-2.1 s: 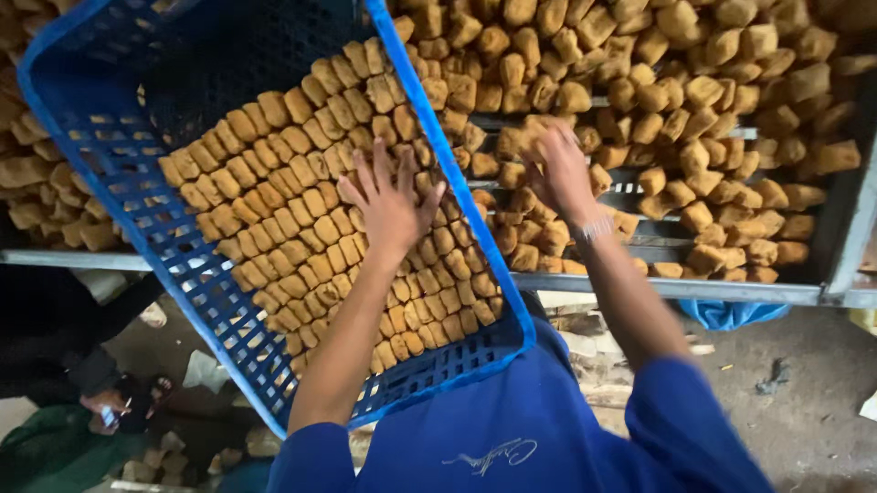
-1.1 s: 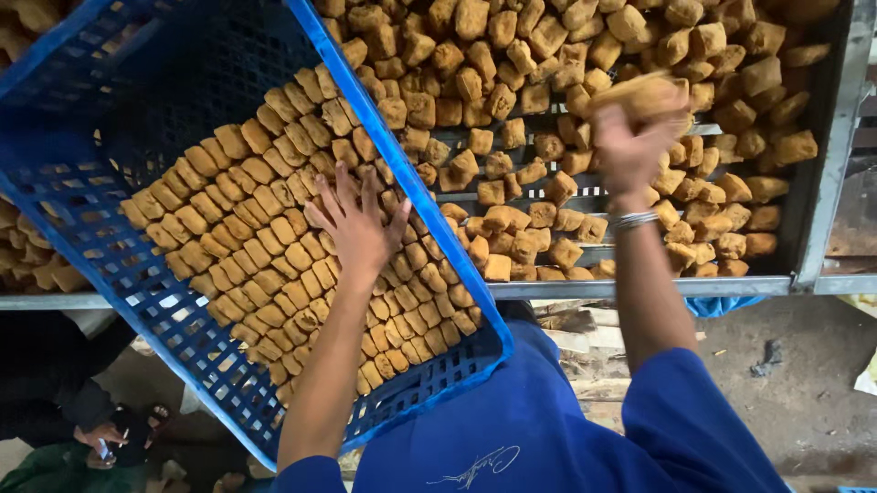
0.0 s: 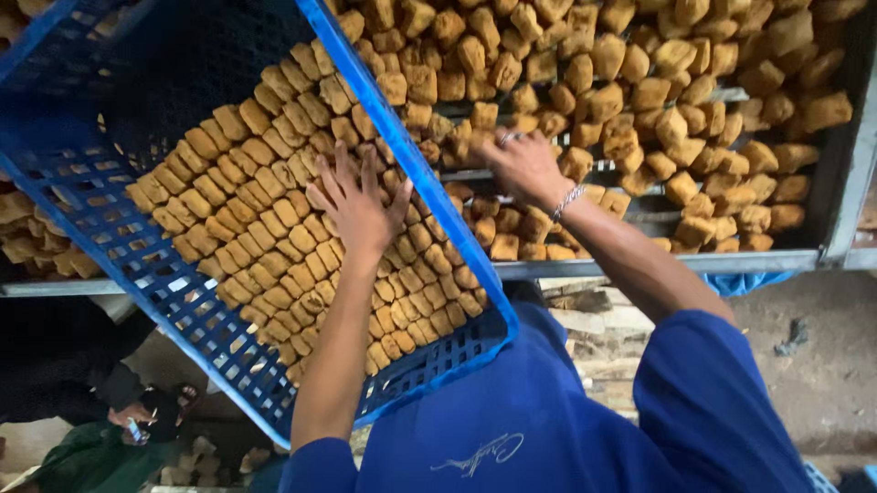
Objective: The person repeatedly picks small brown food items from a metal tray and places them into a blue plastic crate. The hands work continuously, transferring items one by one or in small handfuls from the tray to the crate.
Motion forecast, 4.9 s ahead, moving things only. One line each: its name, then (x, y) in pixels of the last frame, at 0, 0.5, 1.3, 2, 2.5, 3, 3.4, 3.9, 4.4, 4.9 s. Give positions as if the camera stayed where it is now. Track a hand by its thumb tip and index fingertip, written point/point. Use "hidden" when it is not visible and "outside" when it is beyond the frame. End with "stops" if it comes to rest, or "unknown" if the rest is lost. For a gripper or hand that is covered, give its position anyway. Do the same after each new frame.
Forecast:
handful of fried tofu cubes: (493, 145) (560, 114) (674, 19) outside outside outside (157, 46) (227, 55) (231, 22) (231, 22)
left hand: (410, 183)/(370, 149) (411, 183)/(370, 146) (406, 185)/(370, 143) (406, 183)/(365, 141) (404, 184)/(361, 147) (401, 186)/(359, 150) (132, 67)/(116, 49) (180, 75)/(182, 66) (209, 80)/(188, 70) (218, 96)/(182, 75)
right hand: (492, 167)/(479, 148) (553, 147)/(564, 117) (664, 39)/outside outside outside outside (204, 36)/(152, 26) (260, 45)/(269, 43) (515, 30)/(501, 18) (667, 10)/outside

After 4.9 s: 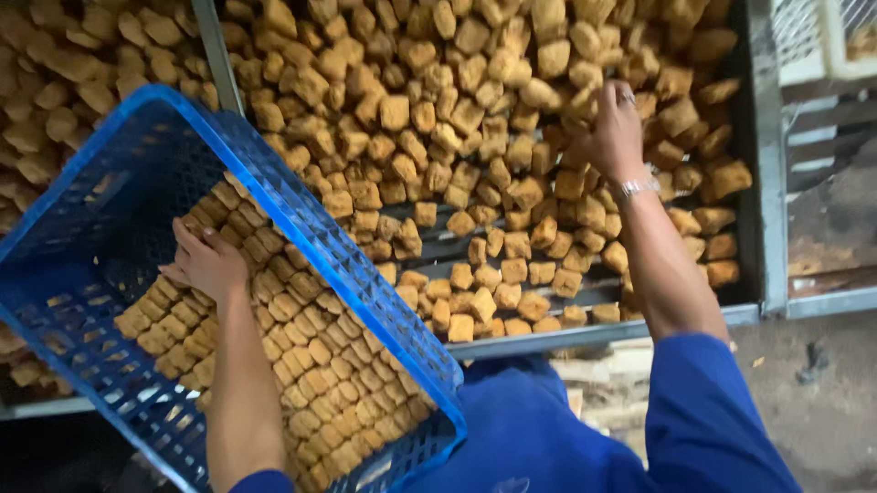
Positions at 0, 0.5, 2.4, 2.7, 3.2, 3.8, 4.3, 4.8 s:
handful of fried tofu cubes: (592, 110) (542, 83) outside (652, 2) outside (180, 96) (171, 233) (157, 252)
left hand: (206, 230)/(174, 218) (204, 228)/(171, 216) (199, 221)/(167, 211) (202, 220)/(170, 209) (208, 216)/(169, 205) (135, 229)/(130, 221) (97, 252)/(126, 256) (121, 261)/(132, 260)
right hand: (582, 120)/(594, 101) (525, 76)/(544, 49) outside (617, 13)/outside (589, 14)/outside (168, 138)/(112, 98) (177, 245)/(172, 226) (157, 249)/(149, 238)

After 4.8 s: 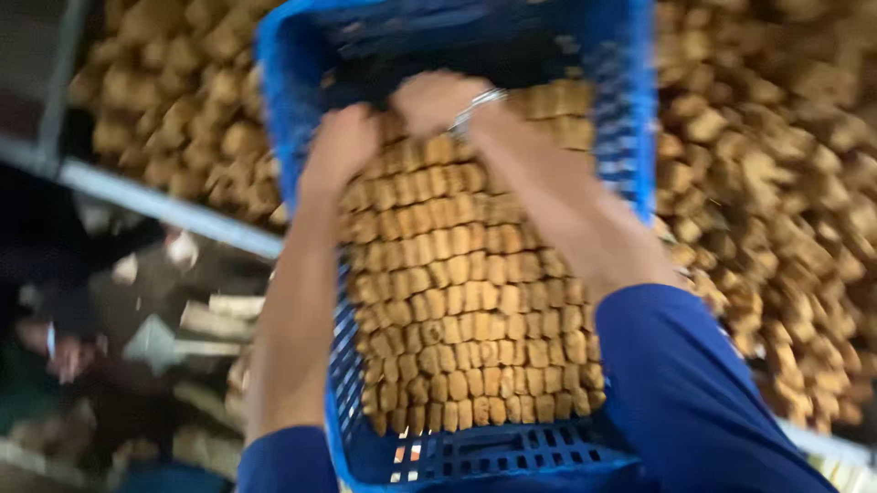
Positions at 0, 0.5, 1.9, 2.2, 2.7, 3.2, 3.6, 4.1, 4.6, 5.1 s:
blue plastic crate: (466, 240) (493, 213) (465, 195) (455, 200) (459, 211) (479, 216) (494, 195) stops
handful of fried tofu cubes: (388, 126) (419, 107) stops
handful of fried tofu cubes: hidden hidden hidden (723, 240) (678, 230) (680, 189) (632, 253) (732, 237) (677, 258) (630, 255)
left hand: (371, 116)/(368, 120) (369, 201)/(326, 167) (349, 216)/(334, 211) (347, 219)/(331, 211) (356, 208)/(339, 201) (378, 199)/(361, 183) (527, 163)/(519, 144) (537, 157)/(534, 138) stops
right hand: (423, 128)/(412, 112) (691, 204)/(691, 191) (832, 269)/(827, 260) (692, 253)/(703, 250) (666, 243)/(684, 231) (658, 198)/(664, 178) (635, 269)/(629, 239) (681, 258)/(705, 239) (659, 272)/(660, 248) (627, 264)/(621, 237)

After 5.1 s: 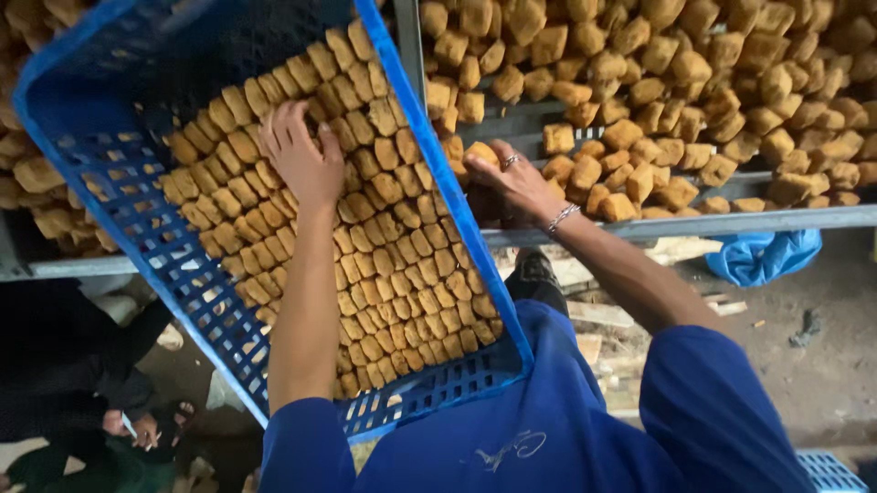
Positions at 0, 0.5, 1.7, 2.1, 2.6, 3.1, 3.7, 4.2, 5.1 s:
handful of fried tofu cubes: (481, 171) (555, 111) (258, 16) (258, 39) (280, 23) stops
handful of fried tofu cubes: hidden hidden hidden hidden hidden (654, 69) (632, 59) (575, 77) (116, 143)
left hand: (321, 126)/(304, 106) (318, 124)/(301, 106) (225, 27)/(231, 25) (240, 59)/(236, 49) (244, 56)/(236, 40) (261, 54)/(227, 46) (262, 61)/(224, 51) (258, 67)/(219, 54) (218, 144)/(167, 139)
right hand: (496, 176)/(470, 155) (537, 144)/(543, 100) (287, 3)/outside (286, 32)/(291, 18) (257, 94)/(218, 46) (651, 62)/(665, 53) (629, 94)/(640, 69) (569, 71)/(591, 44) (134, 138)/(90, 123)

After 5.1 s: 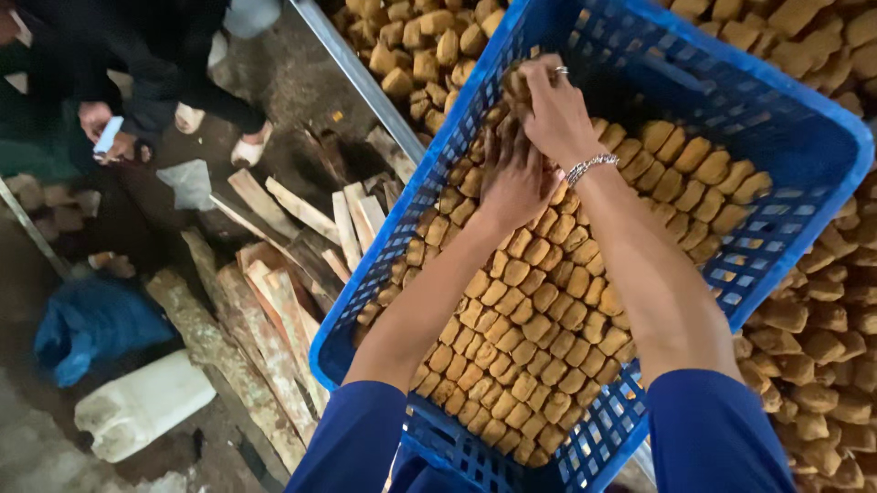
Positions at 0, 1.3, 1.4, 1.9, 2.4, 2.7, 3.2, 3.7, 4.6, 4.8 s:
blue plastic crate: (582, 246) (582, 246) (582, 246) (580, 245) (548, 236) stops
handful of fried tofu cubes: hidden hidden hidden (751, 450) (736, 489) (715, 480) (720, 411) (756, 492) (724, 405) (735, 403)
left hand: (563, 171)/(539, 123) (622, 141)/(593, 139) (623, 141)/(590, 140) (590, 152)/(588, 136) (617, 262)/(612, 240) (608, 264)/(605, 244) (620, 272)/(618, 252) stops
right hand: (530, 101)/(534, 67) outside outside (744, 451)/(766, 453) (724, 487)/outside (688, 465)/(732, 487) (702, 418)/(749, 440) (736, 472)/(777, 489) (690, 400)/(746, 421) (705, 397)/(759, 422)

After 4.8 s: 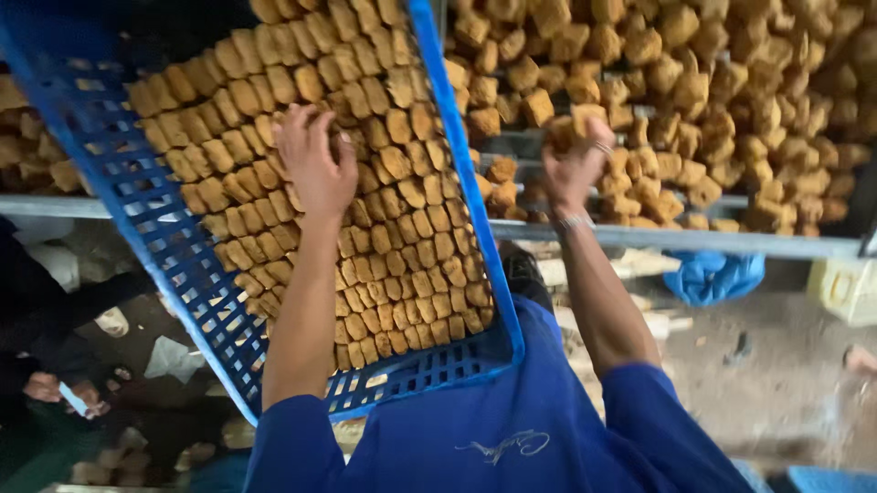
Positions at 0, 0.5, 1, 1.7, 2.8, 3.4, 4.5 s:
handful of fried tofu cubes: (573, 127) (523, 89) outside (171, 76) (156, 48) (156, 48) hidden
handful of fried tofu cubes: hidden hidden hidden hidden outside outside (27, 116)
left hand: (346, 133)/(334, 117) (312, 135)/(303, 118) (118, 119)/(112, 108) (103, 61)/(118, 68) (110, 76)/(82, 64) (133, 100)/(100, 86) (146, 123)/(113, 112)
right hand: (550, 146)/(590, 124) (515, 91)/(516, 82) (195, 46)/(164, 1) (182, 61)/(181, 48) (441, 2)/outside outside (84, 87)/(75, 67)

